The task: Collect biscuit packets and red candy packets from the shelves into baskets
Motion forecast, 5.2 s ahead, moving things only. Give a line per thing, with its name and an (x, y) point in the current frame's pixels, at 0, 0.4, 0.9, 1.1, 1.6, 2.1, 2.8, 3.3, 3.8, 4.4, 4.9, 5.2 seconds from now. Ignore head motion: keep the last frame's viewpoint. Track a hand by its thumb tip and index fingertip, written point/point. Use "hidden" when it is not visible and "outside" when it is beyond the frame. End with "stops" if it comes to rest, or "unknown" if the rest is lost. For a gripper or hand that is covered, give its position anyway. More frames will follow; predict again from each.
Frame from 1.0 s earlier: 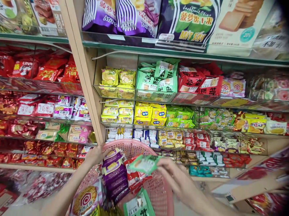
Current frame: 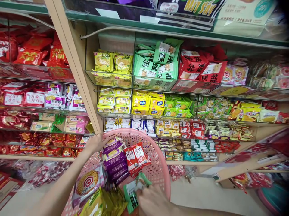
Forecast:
pink plastic basket: (121, 175) (122, 176) (122, 176) (122, 173) (129, 148) (129, 144) stops
mint green biscuit packet: (141, 187) (142, 186) (135, 196) (134, 193) hidden hidden hidden hidden hidden hidden hidden hidden
mint green biscuit packet: (166, 52) (166, 52) (166, 52) (166, 52) (166, 52) (166, 52) (166, 52) (166, 52) (166, 52) (166, 52) (165, 57) (168, 60)
left hand: (110, 137)/(104, 136) (112, 138)/(105, 137) (113, 137)/(106, 137) (112, 136)/(106, 137) (109, 136)/(105, 135) (105, 138)/(102, 135) stops

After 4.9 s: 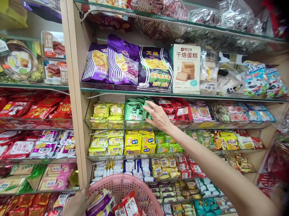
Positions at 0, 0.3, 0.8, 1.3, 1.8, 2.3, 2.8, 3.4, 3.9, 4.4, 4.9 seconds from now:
pink plastic basket: (123, 199) (122, 199) (121, 201) (121, 203) (121, 205) (120, 205) (119, 211) (120, 210) (121, 209) (119, 210) (121, 209)
mint green biscuit packet: (149, 107) (151, 109) (152, 109) (156, 107) (156, 108) (154, 109) (159, 109) (161, 113) (163, 116) stops
right hand: (148, 117)/(143, 107) (149, 115)/(154, 99) (149, 114)/(159, 100) (156, 107)/(166, 98) (158, 107)/(167, 101) (156, 109)/(163, 102) (159, 109)/(167, 99) (164, 111)/(169, 100) (166, 114)/(171, 101) stops

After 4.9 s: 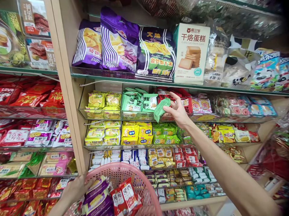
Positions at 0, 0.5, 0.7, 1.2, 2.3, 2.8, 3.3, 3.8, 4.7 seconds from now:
pink plastic basket: (117, 193) (120, 193) (122, 192) (126, 192) outside outside outside outside outside
mint green biscuit packet: (162, 109) (160, 108) (161, 106) (161, 103) outside outside outside outside outside
red snack packet: hidden hidden hidden hidden hidden (110, 209) (110, 209) (110, 209) (113, 203)
left hand: (94, 179)/(89, 174) (97, 177)/(91, 177) (100, 177)/(93, 175) (103, 177)/(97, 177) (103, 185)/(99, 176) (93, 188)/(94, 180) (103, 180)/(97, 180) (105, 181)/(96, 181) (106, 178)/(99, 179)
right hand: (164, 107)/(170, 92) (164, 106)/(168, 91) (165, 103)/(169, 89) (166, 100)/(168, 85) outside/(105, 174) outside/(99, 194) outside/(101, 194) outside outside/(117, 203)

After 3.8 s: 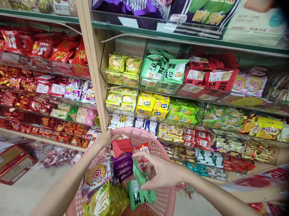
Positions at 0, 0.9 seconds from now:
pink plastic basket: (124, 177) (130, 163)
mint green biscuit packet: (140, 175) (144, 183)
right hand: (146, 193)/(133, 157) (130, 161)/(127, 149)

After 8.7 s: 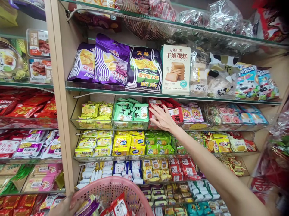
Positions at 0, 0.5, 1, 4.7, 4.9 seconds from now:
pink plastic basket: hidden hidden (110, 209) outside (138, 212)
right hand: (151, 120)/(149, 109) (153, 117)/(150, 107) (150, 120)/(149, 108) outside/(194, 204) (185, 163)/(180, 156)

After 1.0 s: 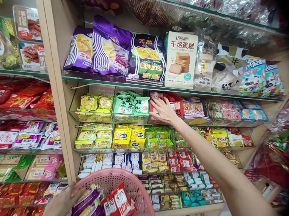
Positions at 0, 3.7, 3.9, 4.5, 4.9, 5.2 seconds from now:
pink plastic basket: (110, 196) (133, 207) (136, 200) (127, 198) (121, 200) (118, 204)
left hand: (79, 196)/(79, 189) (102, 193)/(98, 187) (107, 190)/(102, 184) (95, 191)/(89, 187) (89, 191)/(83, 188) (86, 192)/(81, 189)
right hand: (150, 114)/(150, 102) (191, 204)/(190, 193) (184, 156)/(180, 149) (152, 97)/(151, 98) (148, 98)/(148, 100) (149, 98)/(148, 100)

